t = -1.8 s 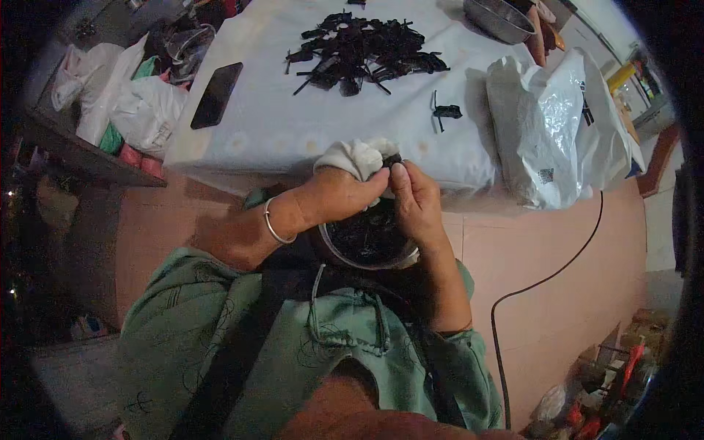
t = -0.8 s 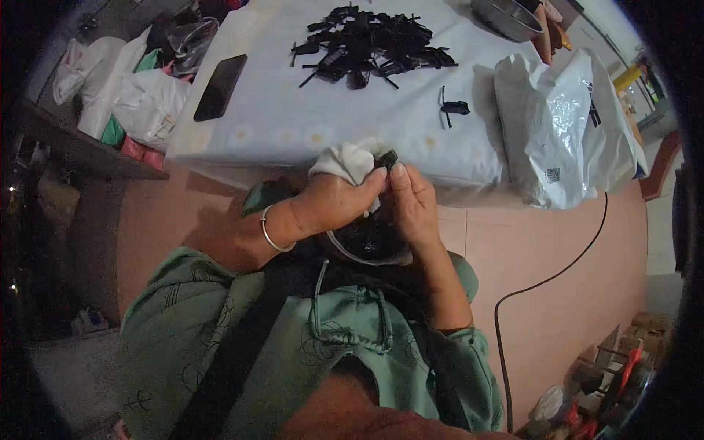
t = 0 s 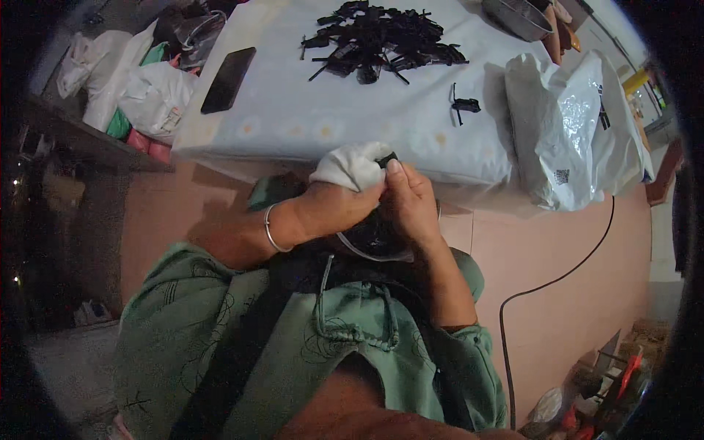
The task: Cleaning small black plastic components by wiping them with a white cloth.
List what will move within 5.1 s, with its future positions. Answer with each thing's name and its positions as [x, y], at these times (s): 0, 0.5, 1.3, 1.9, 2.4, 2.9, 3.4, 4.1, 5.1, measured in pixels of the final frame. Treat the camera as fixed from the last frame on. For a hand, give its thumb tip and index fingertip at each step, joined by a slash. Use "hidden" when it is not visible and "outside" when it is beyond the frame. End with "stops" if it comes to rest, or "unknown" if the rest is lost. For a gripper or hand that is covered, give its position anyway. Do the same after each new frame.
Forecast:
white cloth: [350, 165] [341, 161] [344, 178] [325, 146] [345, 160] [350, 173] [455, 91] [376, 145] [374, 148]
small black plastic component: [387, 161] [381, 161] [385, 165] [348, 140] [373, 162] [377, 167] hidden hidden hidden
small black plastic component: [465, 104] [465, 104] [465, 104] [465, 104] [465, 104] [465, 104] [446, 123] [412, 154] [411, 154]
thin metal blade: hidden hidden hidden [371, 175] [392, 169] [414, 162] [435, 156] hidden hidden
left hand: [384, 173]/[390, 158] [375, 172]/[381, 156] [372, 177]/[381, 159] [352, 149]/[357, 131] [370, 174]/[377, 165] [378, 192]/[383, 177] [460, 112]/[459, 111] [411, 163]/[416, 147] [410, 169]/[404, 165]
right hand: [394, 161]/[378, 178] [395, 167]/[383, 188] [383, 167]/[369, 185] [378, 185]/[378, 178] [384, 174]/[385, 185] [382, 172]/[380, 186] [422, 164]/[428, 182] [423, 157]/[418, 172] [415, 160]/[403, 173]

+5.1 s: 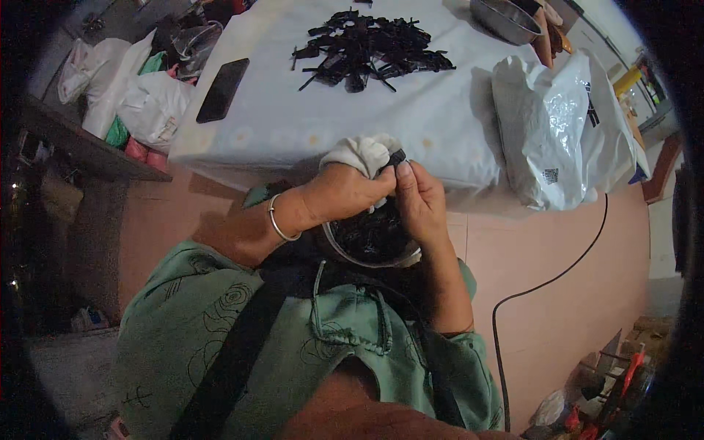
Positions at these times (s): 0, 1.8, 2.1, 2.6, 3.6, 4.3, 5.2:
white cloth: [360, 154] [351, 165] [351, 173] [312, 77] [342, 148] [352, 162] [337, 168]
small black plastic component: [396, 158] [375, 162] [375, 165] hidden hidden hidden hidden
small black plastic component: hidden hidden hidden hidden [390, 150] [386, 170] [375, 166]
left hand: [395, 173]/[390, 170] [375, 182]/[379, 167] [377, 189]/[378, 182] [345, 82]/[341, 64] [383, 167]/[380, 141] [383, 183]/[389, 165] [369, 180]/[375, 163]
right hand: [401, 165]/[389, 178] [378, 170]/[379, 186] [376, 172]/[372, 188] [405, 162]/[400, 182] [384, 171]/[384, 175] [392, 169]/[398, 176] [378, 171]/[367, 188]

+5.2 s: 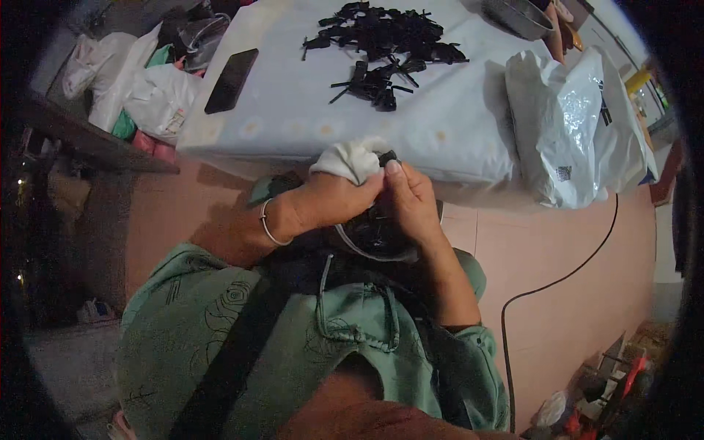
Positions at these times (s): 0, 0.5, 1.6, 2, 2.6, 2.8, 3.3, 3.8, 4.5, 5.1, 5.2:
white cloth: [349, 159] [348, 169] [358, 163] [346, 148] [338, 88] [345, 104] [364, 140] [359, 152] [359, 157] [350, 144] [353, 147]
small black plastic component: [361, 91] [361, 91] [361, 91] [361, 91] [380, 117] [387, 127] [403, 150] [396, 161] [394, 155] [375, 141] [381, 146]
thin metal blade: hidden hidden hidden hidden [408, 159] [393, 168] [402, 186] hidden hidden [392, 172] [396, 173]
left hand: [381, 173]/[388, 155] [379, 178]/[384, 164] [380, 178]/[390, 163] [375, 169]/[384, 151] [361, 96]/[363, 87] [374, 111]/[375, 101] [398, 149]/[398, 142] [393, 173]/[397, 153] [389, 168]/[393, 145] [373, 151]/[385, 132] [374, 156]/[387, 136]
right hand: [391, 164]/[379, 181] [382, 168]/[373, 184] [386, 170]/[390, 184] [408, 166]/[406, 183] [396, 165]/[403, 180] [381, 173]/[394, 176] [384, 188]/[401, 188] [408, 165]/[407, 180] [402, 163]/[392, 170] [397, 178]/[398, 173] [396, 178]/[398, 174]

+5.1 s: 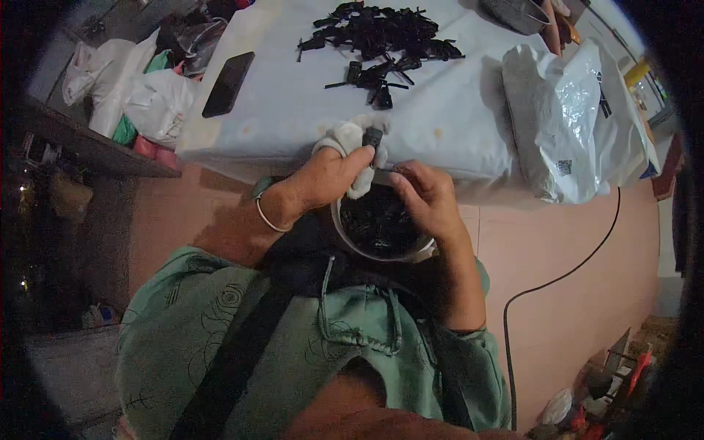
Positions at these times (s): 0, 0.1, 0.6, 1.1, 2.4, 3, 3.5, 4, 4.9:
white cloth: [347, 143] [350, 146] [359, 154] [363, 163] [345, 34] [367, 139] [363, 156] [348, 129] [361, 150]
small black plastic component: [372, 140] [378, 144] [389, 159] [389, 159] hidden hidden hidden hidden hidden
small black plastic component: [382, 98] [382, 98] [382, 98] [382, 98] [373, 31] [402, 145] [402, 156] [379, 129] [387, 156]
thin metal blade: [391, 170] [394, 171] hidden hidden [416, 154] [402, 177] [399, 171] [397, 165] hidden
left hand: [370, 150]/[382, 131] [371, 155]/[384, 134] [387, 170]/[394, 149] [387, 179]/[392, 171] [380, 46]/[381, 32] [399, 142]/[404, 135] [401, 169]/[405, 150] [381, 143]/[385, 122] [385, 167]/[390, 154]
right hand: [396, 176]/[396, 172] [395, 177]/[397, 173] [393, 168]/[395, 180] [392, 170]/[389, 185] [406, 157]/[412, 175] [393, 170]/[410, 174] [403, 159]/[402, 175] [395, 171]/[396, 168] [394, 167]/[396, 177]

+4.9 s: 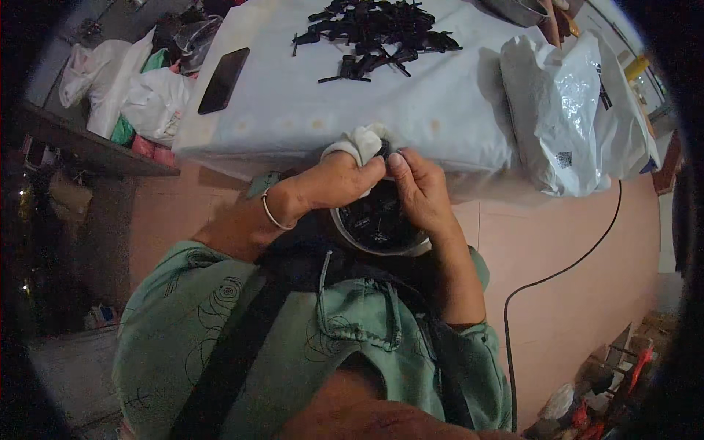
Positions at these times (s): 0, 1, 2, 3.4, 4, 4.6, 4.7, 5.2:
white cloth: [357, 144] [360, 154] [327, 73] [337, 131] [340, 132] [344, 150] [347, 154] [336, 129]
small black plastic component: [352, 68] [352, 68] hidden [361, 162] [373, 141] [380, 153] [384, 154] [364, 128]
thin metal blade: hidden hidden [401, 148] [379, 168] hidden hidden hidden [384, 162]
left hand: [382, 160]/[386, 147] [384, 168]/[389, 155] [355, 88]/[351, 79] [372, 138]/[368, 146] [382, 135]/[380, 135] [381, 166]/[385, 146] [382, 166]/[386, 146] [372, 140]/[374, 115]
right hand: [391, 161]/[393, 170] [387, 160]/[384, 171] [391, 154]/[398, 164] [381, 173]/[387, 162] [368, 178]/[383, 170] [391, 157]/[390, 173] [388, 157]/[387, 171] [383, 170]/[383, 163]

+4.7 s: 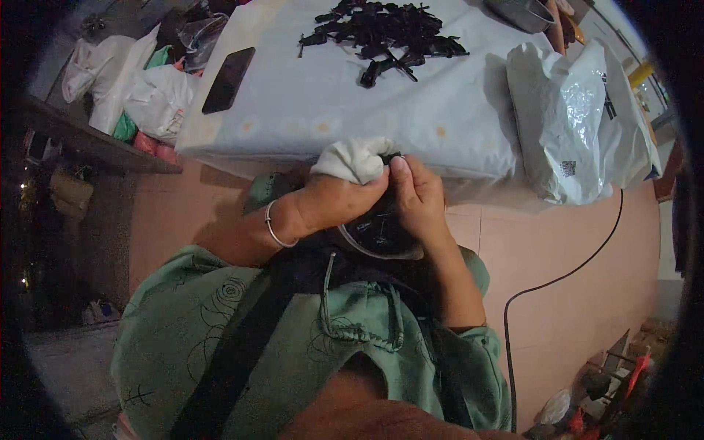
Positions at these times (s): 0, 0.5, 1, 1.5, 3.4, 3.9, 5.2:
white cloth: [352, 158] [342, 132] [358, 150] [361, 165] [359, 138] [353, 152] [355, 154]
small black plastic component: [391, 159] [372, 133] [388, 154] [385, 160] hidden hidden hidden
small black plastic component: [370, 75] [370, 75] [370, 75] [370, 75] [398, 146] [400, 156] [387, 154]
thin metal blade: hidden [388, 166] hidden hidden [391, 182] hidden hidden
left hand: [387, 171]/[392, 151] [378, 145]/[381, 120] [384, 172]/[391, 151] [387, 183]/[392, 172] [393, 152]/[392, 138] [388, 160]/[390, 147] [384, 166]/[391, 150]
right hand: [393, 162]/[391, 175] [388, 174]/[388, 168] [393, 163]/[393, 174] [386, 166]/[386, 182] [378, 189]/[383, 171] [387, 173]/[401, 174] [394, 167]/[394, 169]

